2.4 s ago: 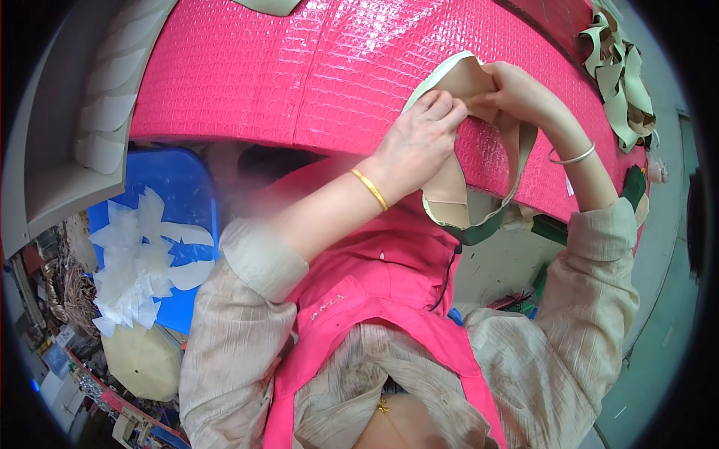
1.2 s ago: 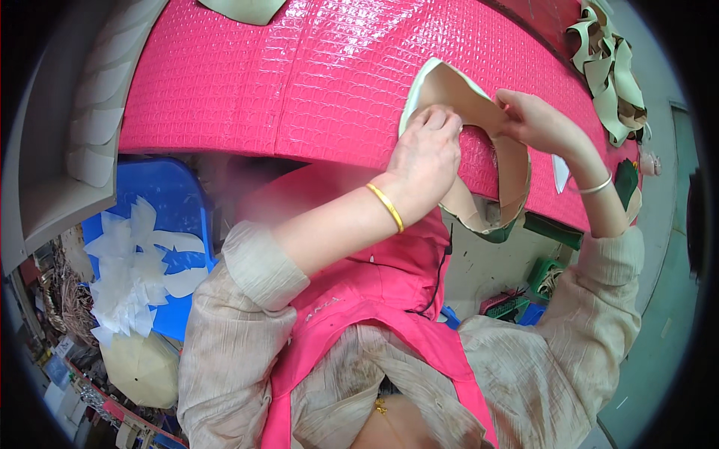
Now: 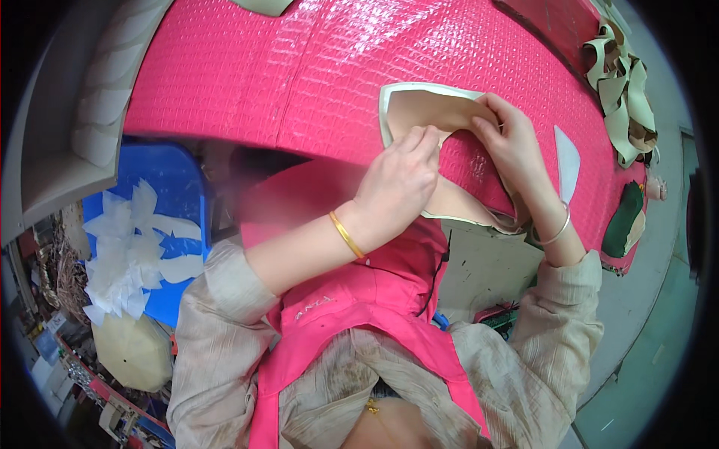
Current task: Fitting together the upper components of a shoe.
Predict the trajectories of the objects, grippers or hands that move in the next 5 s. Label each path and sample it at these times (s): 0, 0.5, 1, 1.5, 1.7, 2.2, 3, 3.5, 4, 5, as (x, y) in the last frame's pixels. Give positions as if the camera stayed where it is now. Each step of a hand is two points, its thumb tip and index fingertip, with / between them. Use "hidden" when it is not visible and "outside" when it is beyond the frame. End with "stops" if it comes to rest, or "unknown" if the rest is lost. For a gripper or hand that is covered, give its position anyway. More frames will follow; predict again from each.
green suede shoe upper with beige lining: (449, 123) (452, 133) (473, 128) (475, 121) (476, 118) (478, 112) (486, 156) (461, 145) (445, 120) (435, 88)
left hand: (438, 173)/(441, 149) (446, 160)/(452, 128) (462, 147)/(468, 122) (461, 150)/(470, 124) (466, 153)/(469, 136) (476, 156)/(485, 136) (465, 153)/(481, 138) (448, 153)/(475, 134) (411, 105)/(432, 80) (421, 35)/(430, 48)
right hand: (474, 118)/(475, 106) (471, 108)/(475, 103) (488, 109)/(498, 102) (491, 125)/(501, 112) (493, 127)/(504, 106) (503, 137)/(506, 107) (497, 195)/(486, 159) (473, 174)/(480, 127) (461, 132)/(467, 91) (453, 98)/(459, 100)

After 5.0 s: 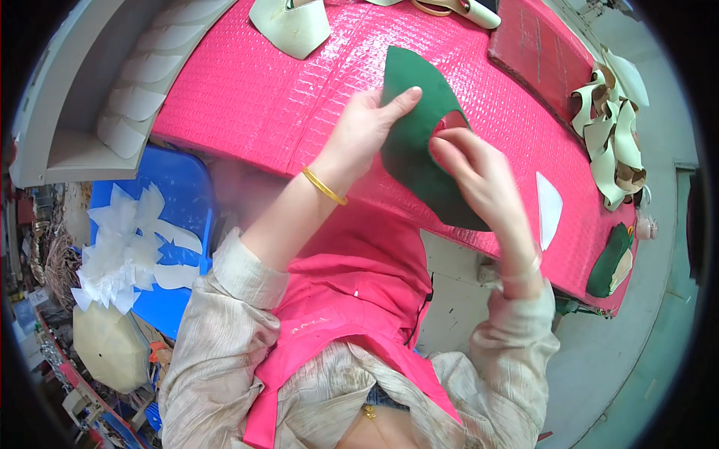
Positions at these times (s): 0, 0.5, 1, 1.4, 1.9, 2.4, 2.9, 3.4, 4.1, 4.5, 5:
green suede shoe upper with beige lining: (421, 135) (409, 138) (520, 148) (553, 196) (666, 265) (605, 261) (611, 264) stops
shoe upper with pale green backing and tan lining: hidden hidden hidden hidden hidden hidden hidden outside (465, 181) (459, 182) (503, 165)
left hand: (418, 90)/(425, 101) (431, 76)/(432, 90) (505, 180)/(492, 176) (473, 243)/(475, 232) (463, 191)/(464, 187) (468, 220)/(470, 209) (386, 20)/outside outside (485, 156)/(489, 137) (470, 175)/(478, 125) (498, 80)/(521, 59)
right hand: (441, 145)/(448, 147) (429, 236)/(441, 224) (544, 140)/(535, 134) (585, 179)/(570, 168) (656, 253)/(657, 258) (610, 250)/(612, 249) (564, 108)/(559, 92) outside (479, 246)/(476, 209) (479, 198)/(476, 164) (541, 236)/(546, 247)

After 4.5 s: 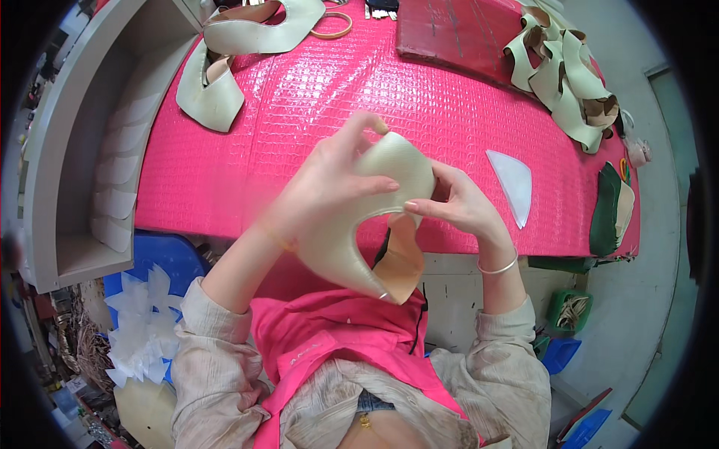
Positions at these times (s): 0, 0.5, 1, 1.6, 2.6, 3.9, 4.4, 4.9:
shoe upper with pale green backing and tan lining: (365, 208) (399, 175) (399, 175) (399, 175) (399, 175) (374, 313) (398, 239) (363, 225)
stack of white triangular toe puffs: (512, 184) (509, 185) (540, 188) (517, 181) (537, 184) (542, 179) stops
single translucent white toe puff: hidden hidden hidden (497, 140) (467, 94) (442, 362) (442, 274) (380, 234)
left hand: (391, 190)/(383, 137) (398, 78)/(409, 46) (529, 199)/(527, 190) (495, 104)/(491, 106) (442, 32)/(441, 32) (373, 306)/(412, 277) (384, 240)/(377, 218) (348, 212)/(344, 183)
right hand: (409, 208)/(402, 173) (521, 209)/(531, 218) (550, 180)/(536, 185) (531, 213)/(539, 219) (540, 123)/(542, 117) (469, 347)/(442, 349) (446, 268)/(438, 264) (402, 215)/(393, 218)

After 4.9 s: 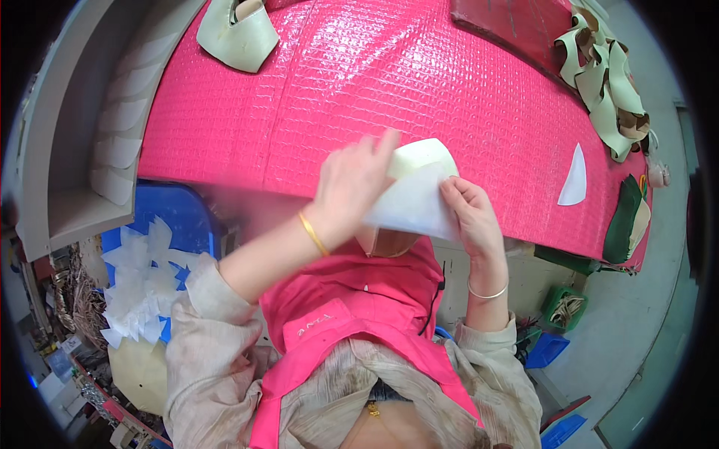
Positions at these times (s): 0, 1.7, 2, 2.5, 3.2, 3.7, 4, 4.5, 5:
shoe upper with pale green backing and tan lining: (404, 191) (395, 201) (395, 201) (413, 88) (395, 82) stops
single translucent white toe puff: (416, 202) (420, 178) (426, 173) (425, 49) stops
white curved heel stiffener: hidden hidden hidden (135, 56) (156, 48) (141, 53) (141, 54) (146, 59) (163, 75)
left hand: (389, 174)/(390, 141) (356, 198)/(382, 175) (345, 204)/(368, 172) (202, 56)/(204, 46) (172, 43)/(171, 40) (161, 43)/(162, 31) (150, 44)/(150, 39) (138, 0)/outside (141, 86)/(165, 58)
right hand: (445, 186)/(434, 188) (431, 244)/(434, 207) (433, 203)/(453, 177) (463, 52)/(473, 30) (490, 89)/(477, 65) (501, 121)/(490, 100) (496, 124)/(485, 104) (372, 122)/(346, 95) outside/(184, 63)

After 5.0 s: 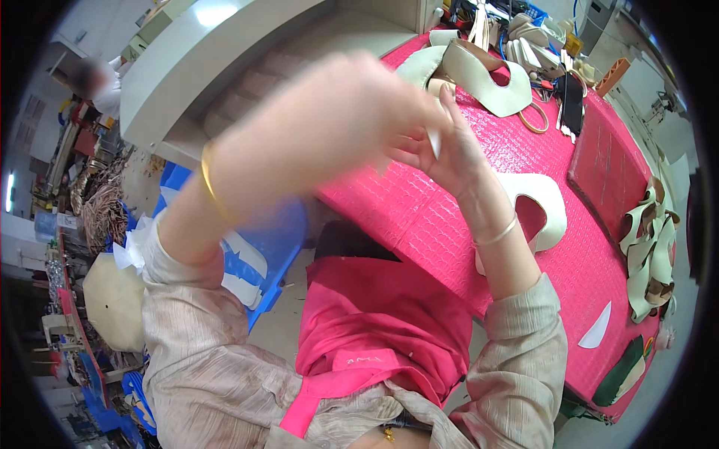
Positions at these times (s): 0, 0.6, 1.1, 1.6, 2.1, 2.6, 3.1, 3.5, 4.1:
shoe upper with pale green backing and tan lining: (528, 213) (528, 213) (514, 218) (541, 225) (524, 218) (543, 200) (555, 189) (578, 168) (510, 217)
white curved heel stiffener: (434, 137) (569, 310) (566, 309) (612, 263) (591, 262) (594, 256) (605, 237) (613, 257) (545, 275)
left hand: (407, 125)/(434, 120) (488, 258)/(517, 236) (487, 273)/(509, 261) (567, 204)/(566, 233) (562, 232)/(562, 261) (595, 186)/(586, 195) (613, 177)/(604, 193) (571, 228)/(581, 214) (500, 304)/(512, 288)
right hand: (451, 83)/(389, 107) (584, 303)/(580, 288) (561, 315)/(570, 294) (597, 257)/(621, 234) (576, 251)/(594, 222) (561, 274)/(609, 253) (551, 241)/(587, 229) (637, 253)/(621, 215) (550, 225)/(546, 212)

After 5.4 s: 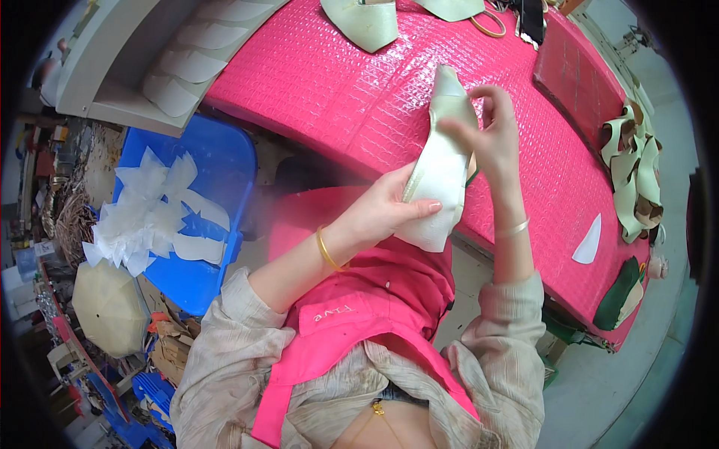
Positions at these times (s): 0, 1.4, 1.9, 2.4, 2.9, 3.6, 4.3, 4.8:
shoe upper with pale green backing and tan lining: (447, 146) (484, 100) (508, 100) (473, 112) (429, 100) (381, 99) (515, 71) (521, 90)
white curved heel stiffener: (438, 191) (477, 91) (517, 124) (495, 128) (391, 78) (325, 20) hidden hidden
left hand: (441, 206)/(445, 167) (444, 32)/(462, 61) (508, 154)/(494, 151) (490, 121)/(496, 123) (415, 96)/(366, 71) (301, 29)/(314, 33) (415, 1)/(511, 12) (536, 12)/(568, 77)
right hand: (450, 113)/(476, 100) (507, 117)/(485, 109) (558, 127)/(523, 115) (507, 141)/(500, 110) (390, 124)/(395, 100) (431, 98)/(438, 83) (577, 109)/(588, 105) (536, 88)/(560, 82)

